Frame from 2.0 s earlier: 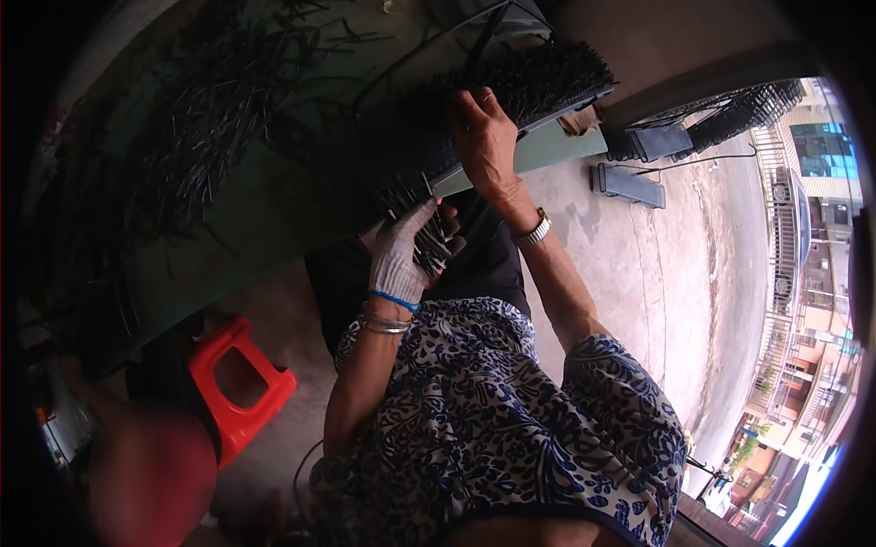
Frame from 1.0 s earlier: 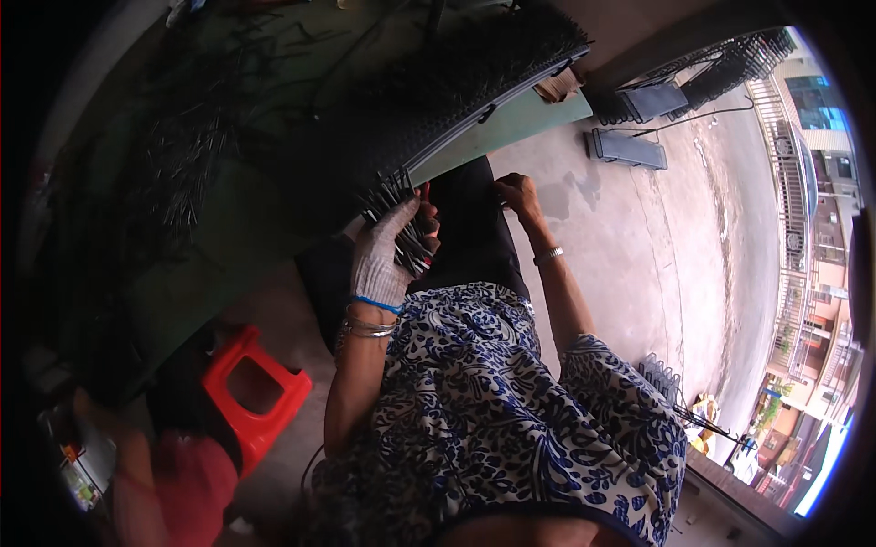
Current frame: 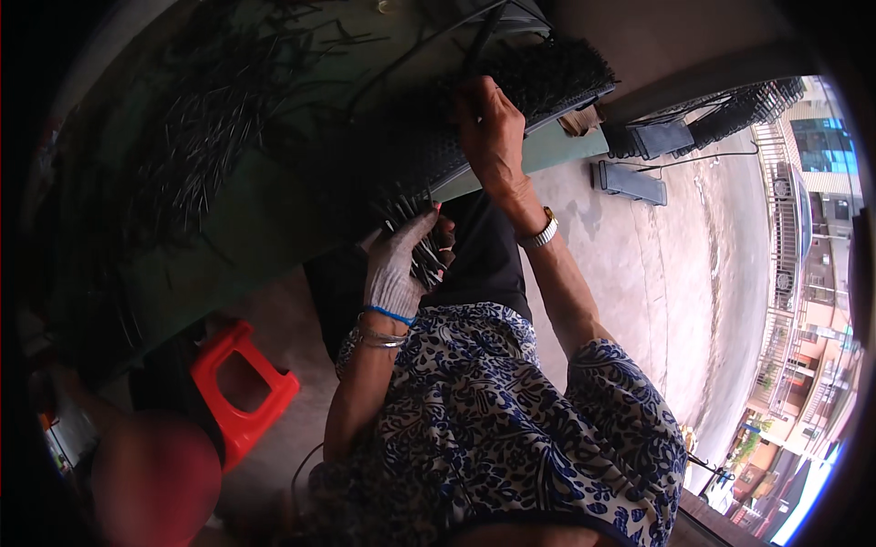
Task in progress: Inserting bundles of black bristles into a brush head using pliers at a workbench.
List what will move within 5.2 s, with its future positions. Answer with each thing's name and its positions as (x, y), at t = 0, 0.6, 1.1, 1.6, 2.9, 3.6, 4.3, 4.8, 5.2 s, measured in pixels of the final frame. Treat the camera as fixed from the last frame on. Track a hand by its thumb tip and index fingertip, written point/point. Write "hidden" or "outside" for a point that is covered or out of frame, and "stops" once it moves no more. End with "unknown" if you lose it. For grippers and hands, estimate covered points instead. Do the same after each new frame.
right hand: (462, 96)/(462, 88) (448, 127)/(449, 112) (445, 182)/(440, 178) (493, 118)/(495, 126) (443, 164)/(446, 159) (498, 112)/(496, 109) (472, 121)/(470, 109) (442, 186)/(438, 182) (465, 176)/(461, 174)

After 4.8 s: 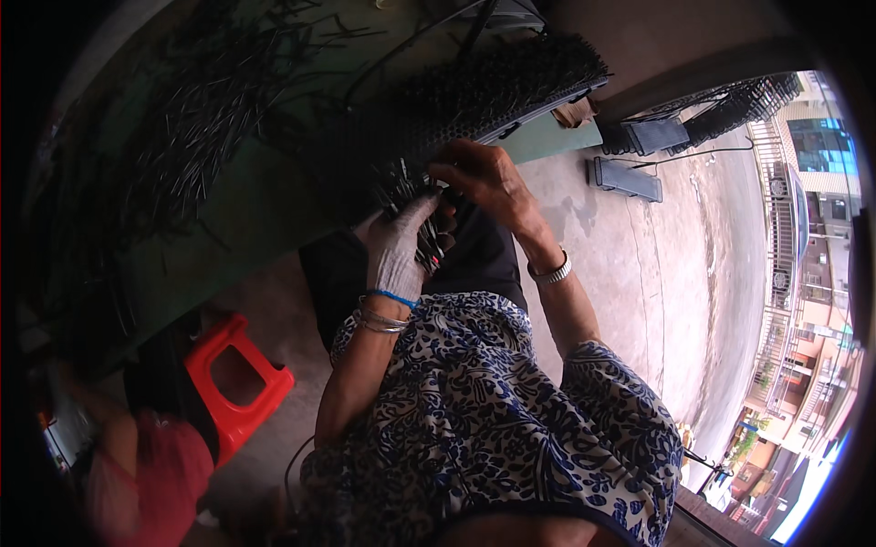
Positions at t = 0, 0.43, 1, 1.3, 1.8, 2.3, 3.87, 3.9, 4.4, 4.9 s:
bundle of black bristles: (413, 215) (415, 215) (414, 225) (415, 225) (416, 222) (416, 226) (415, 217) (414, 218) (407, 213) (382, 205)
left hand: (432, 192)/(437, 190) (428, 192)/(435, 189) (415, 192)/(428, 193) (420, 190)/(430, 192) (426, 191)/(434, 194) (433, 194)/(440, 197) (429, 192)/(437, 198) (430, 192)/(437, 198) (424, 196)/(433, 198) (395, 184)/(406, 186)
right hand: (438, 171)/(434, 167) (461, 161)/(457, 160) (489, 115)/(489, 108) (484, 115)/(486, 108) (485, 122)/(484, 112) (466, 144)/(470, 130) (488, 115)/(489, 110) (484, 116)/(486, 112) (427, 177)/(426, 171) (413, 169)/(409, 171)

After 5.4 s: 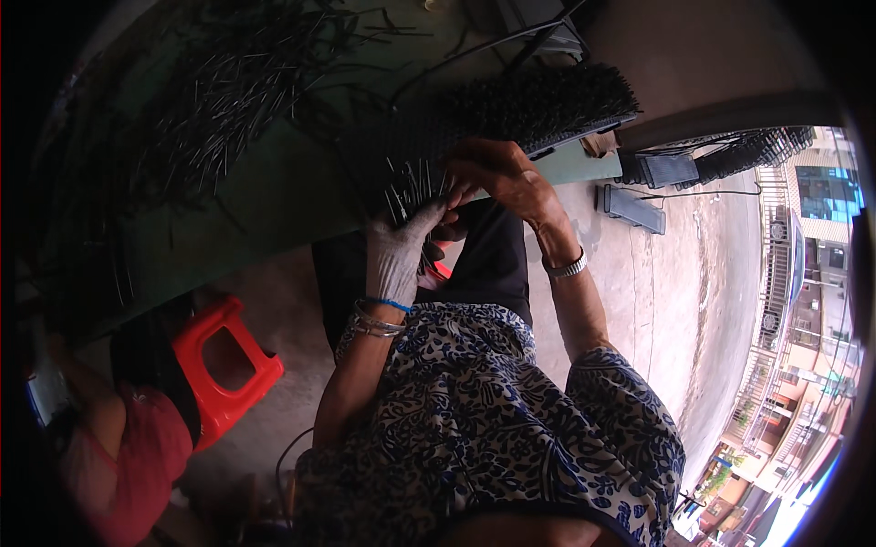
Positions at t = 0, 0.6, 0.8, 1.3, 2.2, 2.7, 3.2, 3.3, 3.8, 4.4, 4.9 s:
bundle of black bristles: (418, 208) (422, 235) (425, 244) (426, 251) (420, 235) (416, 230) (417, 220) (418, 220) (414, 228) (429, 246) (427, 245)
left hand: (439, 198)/(441, 197) (436, 197)/(443, 202) (433, 203)/(442, 205) (429, 206)/(439, 209) (421, 198)/(435, 198) (425, 194)/(435, 200) (444, 200)/(451, 200) (448, 203)/(455, 201) (437, 204)/(446, 213) stops
right hand: (456, 166)/(446, 167) (482, 95)/(483, 90) (467, 92)/(471, 85) (455, 96)/(459, 90) (444, 101)/(447, 90) (436, 91)/(442, 82) (448, 170)/(442, 162) (448, 171)/(442, 166) (490, 120)/(482, 118) (482, 94)/(488, 92) (458, 98)/(454, 84)

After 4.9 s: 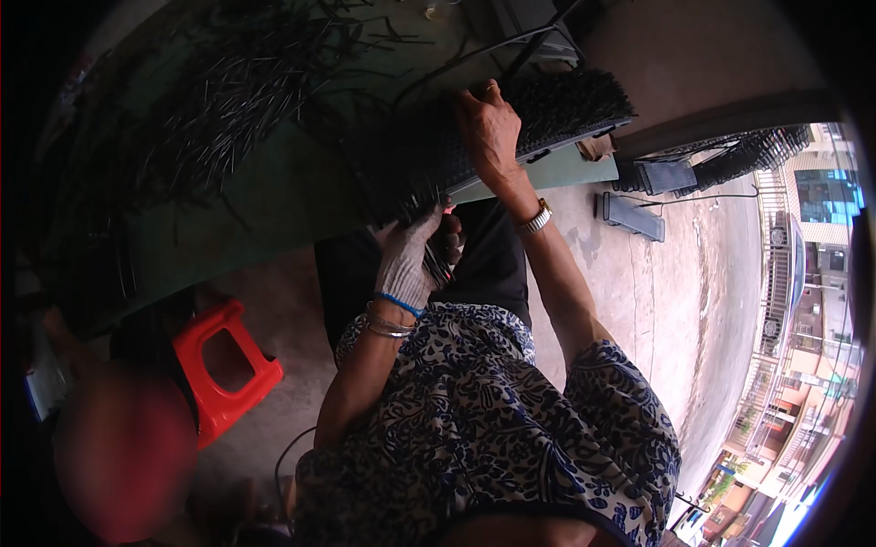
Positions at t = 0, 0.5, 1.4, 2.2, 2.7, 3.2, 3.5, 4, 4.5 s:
bundle of black bristles: (427, 242) (421, 237) (424, 230) (427, 239) (427, 235) (431, 231) (430, 232) (432, 224) (433, 222)
left hand: (437, 202)/(445, 206) (433, 201)/(442, 204) (436, 200)/(443, 208) (441, 198)/(448, 204) (447, 201)/(450, 212) (448, 197)/(457, 207) (449, 200)/(459, 205) (456, 205)/(464, 208) (450, 198)/(461, 205)
right hand: (457, 103)/(454, 89) (442, 178)/(434, 161) (483, 107)/(483, 101) (497, 131)/(495, 124) (494, 106)/(493, 98) (482, 122)/(477, 105) (464, 157)/(458, 144) (459, 184)/(454, 182) (478, 178)/(469, 181)

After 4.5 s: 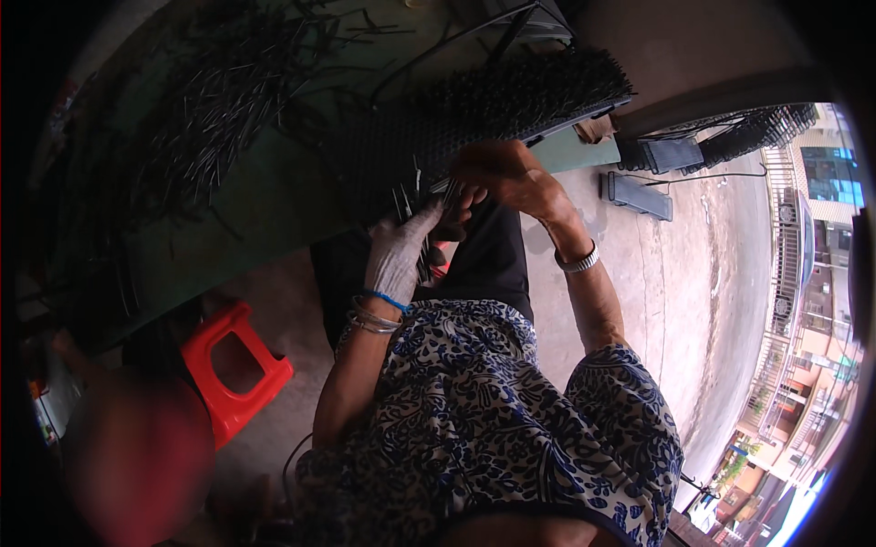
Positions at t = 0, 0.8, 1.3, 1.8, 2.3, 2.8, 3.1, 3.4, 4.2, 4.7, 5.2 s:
bundle of black bristles: (420, 222) (426, 248) (428, 248) (424, 249) (421, 242) (420, 240) (420, 238) (424, 239) (422, 242) (429, 245) (429, 239)
right hand: (464, 173)/(456, 175) (496, 101)/(500, 101) (496, 100)/(501, 100) (485, 108)/(486, 100) (469, 111)/(470, 104) (473, 106)/(468, 94) (477, 107)/(476, 98) (472, 105)/(474, 96) (484, 147)/(480, 141) (510, 115)/(514, 112) (483, 136)/(481, 120)

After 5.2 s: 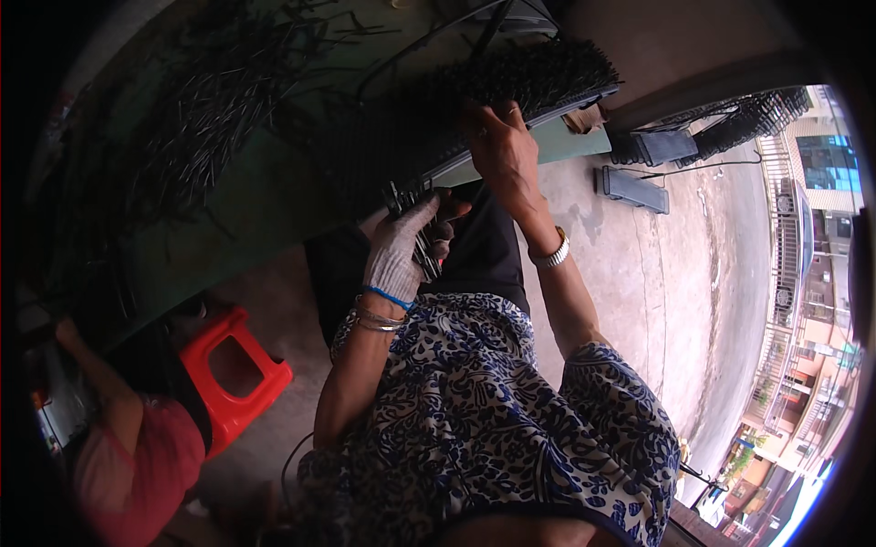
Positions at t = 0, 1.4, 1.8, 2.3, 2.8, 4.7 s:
right hand: (469, 128)/(466, 113) (475, 110)/(475, 104) (473, 109)/(475, 105) (468, 148)/(470, 141) (509, 134)/(509, 131) (457, 163)/(457, 150)

